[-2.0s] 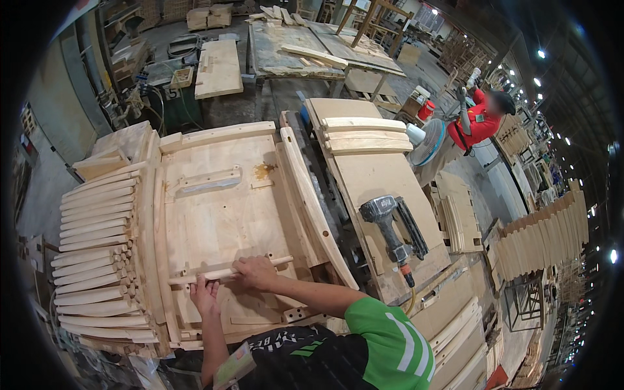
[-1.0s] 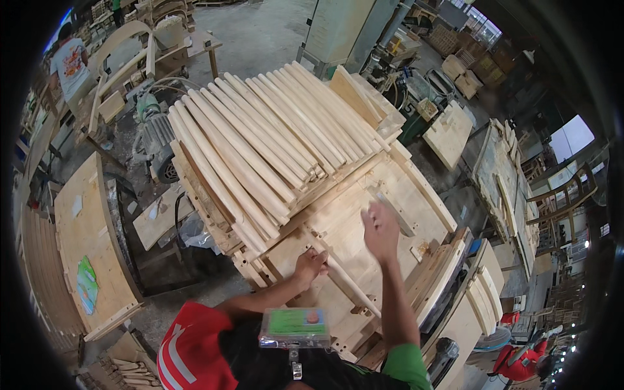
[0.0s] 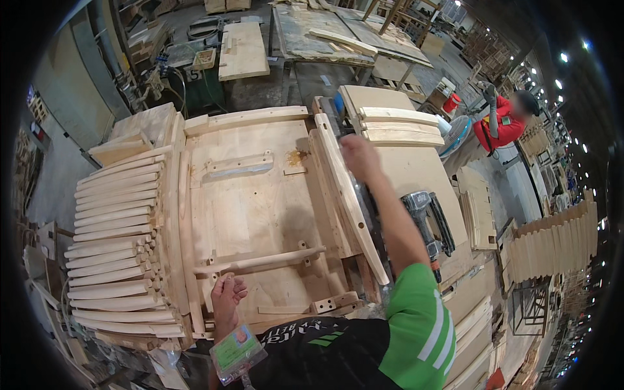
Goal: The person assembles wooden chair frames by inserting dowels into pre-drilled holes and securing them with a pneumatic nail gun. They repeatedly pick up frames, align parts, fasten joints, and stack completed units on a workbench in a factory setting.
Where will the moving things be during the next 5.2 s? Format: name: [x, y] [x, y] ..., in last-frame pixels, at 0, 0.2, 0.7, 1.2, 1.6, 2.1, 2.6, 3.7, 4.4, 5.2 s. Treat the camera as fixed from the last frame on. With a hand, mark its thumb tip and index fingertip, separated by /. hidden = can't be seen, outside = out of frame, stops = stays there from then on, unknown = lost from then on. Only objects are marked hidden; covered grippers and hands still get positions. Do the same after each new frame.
flat curved wooden slat: [403, 140] [406, 138] [398, 148] [372, 225] [354, 193] [324, 211] [289, 186] [227, 156] hidden hidden
left hand: [228, 278]/[233, 275] [238, 269]/[242, 267] [259, 262]/[265, 263] [334, 250]/[339, 240] [324, 255]/[322, 236] [288, 240]/[281, 229] [256, 263]/[255, 257] [276, 264]/[271, 258] [267, 259]/[261, 260] [262, 288]/[260, 292]
right hand: [336, 152]/[335, 144] [377, 148]/[369, 132] [354, 172]/[349, 156] [318, 298]/[314, 289] [332, 265]/[365, 242] [305, 226]/[328, 199] [262, 197]/[259, 181] [247, 157]/[241, 141] [238, 153]/[246, 143] [290, 194]/[286, 186]

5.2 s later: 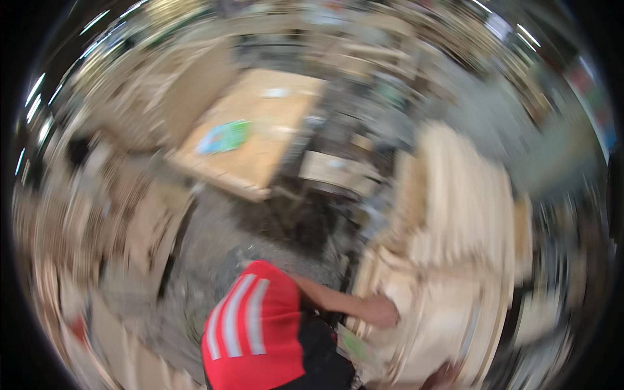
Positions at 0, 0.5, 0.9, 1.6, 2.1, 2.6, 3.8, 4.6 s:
round wooden dowel: hidden [417, 336] [410, 329] [410, 328] stops
curved wooden leg with holes: outside outside outside [416, 384] [416, 380] [416, 382] [422, 381] [434, 376]
left hand: [392, 326]/[386, 321] [419, 340]/[419, 338] [400, 361]/[401, 357] [396, 366]/[394, 359] [396, 366]/[394, 358] [421, 368]/[425, 361] [462, 356]/[472, 354] [459, 346]/[479, 336]
right hand: [447, 364]/[450, 362] outside outside [361, 380]/[360, 389] [360, 375]/[360, 384] [360, 376]/[360, 384] [355, 378]/[354, 385] [369, 374]/[376, 384]

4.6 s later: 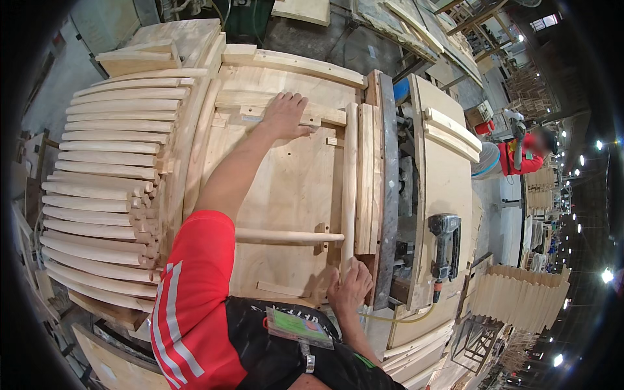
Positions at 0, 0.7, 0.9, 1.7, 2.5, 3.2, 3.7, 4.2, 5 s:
curved wooden leg with holes: [350, 185] [347, 198] stops
curved wooden leg with holes: [198, 156] [198, 156] [198, 156] [198, 156] [198, 156] [198, 156] [198, 156] [198, 156] [202, 171]
pneumatic nail gun: [445, 246] [445, 246] [445, 246] [447, 232] [343, 271] [342, 272] [249, 245] [238, 236] [449, 241]
left hand: [312, 131]/[305, 99] [312, 129]/[303, 97] [311, 129]/[303, 96] [336, 140]/[315, 118] [309, 255]/[320, 264] [308, 261]/[322, 272] [221, 259]/[237, 255] [215, 250]/[231, 247] [202, 258]/[202, 237]
right hand: [334, 271]/[349, 261] [291, 285]/[296, 279] [292, 284]/[297, 277] [438, 242]/[457, 227] [329, 291]/[348, 271] [332, 297]/[346, 273] [269, 265]/[240, 246] [262, 258]/[232, 239] [435, 246]/[449, 239]

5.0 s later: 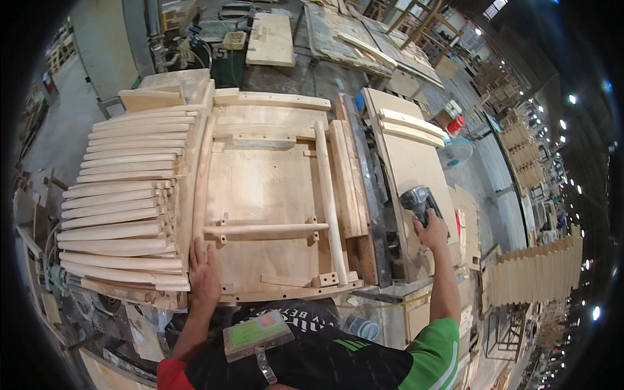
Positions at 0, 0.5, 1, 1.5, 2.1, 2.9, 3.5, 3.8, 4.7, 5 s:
round wooden dowel: [265, 229] [271, 227] [334, 218] [391, 386] outside outside hidden hidden hidden hidden
flat curved wooden slat: [264, 132] [270, 129] [436, 217] [559, 307] hidden hidden hidden hidden hidden hidden
curved wooden leg with holes: [329, 200] [331, 192] [443, 218] outside hidden hidden hidden hidden hidden hidden
curved wooden leg with holes: [202, 195] [207, 190] [330, 258] [445, 304] outside hidden hidden hidden hidden hidden
left hand: [208, 265]/[207, 246] [206, 262]/[209, 240] [295, 254]/[294, 240] [387, 336]/[387, 327] outside outside unknown
right hand: [413, 220]/[425, 210] [324, 254]/[330, 244] [402, 314]/[420, 306] outside outside unknown

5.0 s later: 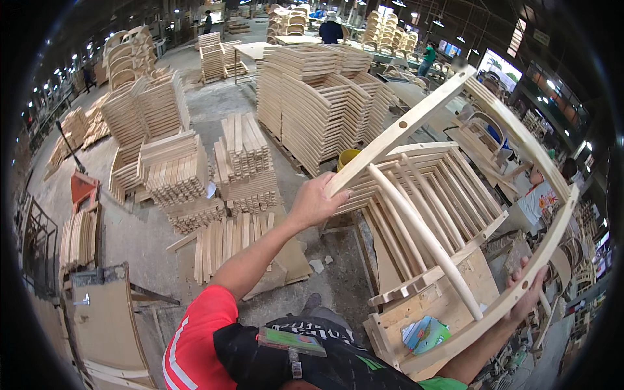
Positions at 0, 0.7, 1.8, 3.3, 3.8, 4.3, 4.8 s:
round wooden dowel: [431, 240] [433, 195] [440, 202] [441, 196] [441, 197] [441, 198] [434, 186]
flat curved wooden slat: [522, 132] [487, 165] [486, 180] [484, 177] [485, 174] [484, 175] [481, 169]
curved wooden leg with holes: [402, 127] [417, 128] [424, 141] [409, 140] [408, 143] stops
curved wooden leg with holes: [531, 276] [475, 270] [477, 279] [485, 271] [482, 276] [481, 273] [486, 219]
left hand: [351, 195]/[341, 182] [377, 151]/[372, 146] [389, 159]/[384, 154] [369, 139]/[379, 158] [364, 144]/[376, 160] [362, 149]/[372, 164] [366, 177]/[360, 170]
right hand: [544, 270]/[535, 254] [492, 229]/[489, 231] [492, 234]/[492, 235] [497, 251]/[485, 242] [480, 278]/[471, 265] [480, 277]/[470, 265] [461, 220]/[473, 213]

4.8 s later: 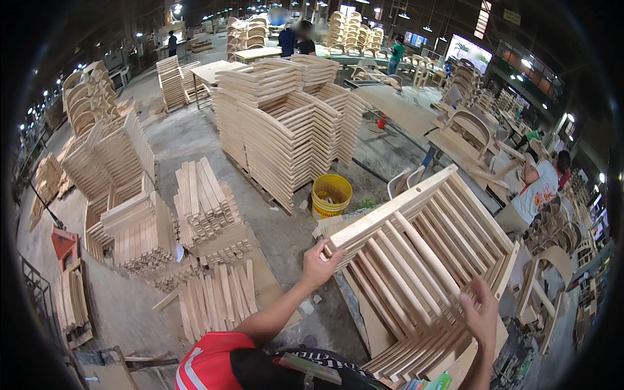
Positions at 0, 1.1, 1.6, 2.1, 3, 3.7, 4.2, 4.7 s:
round wooden dowel: [429, 255] [426, 247] [439, 264] stops
curved wooden leg with holes: [492, 302] [487, 308] [477, 323] stops
left hand: [343, 251]/[334, 239] [350, 252]/[339, 239] [249, 314]/[243, 317] [237, 334]/[236, 334] outside outside outside outside
right hand: [462, 297]/[476, 278] [429, 276]/[433, 268] [405, 316]/[411, 281] [272, 345]/[274, 329] outside outside outside outside

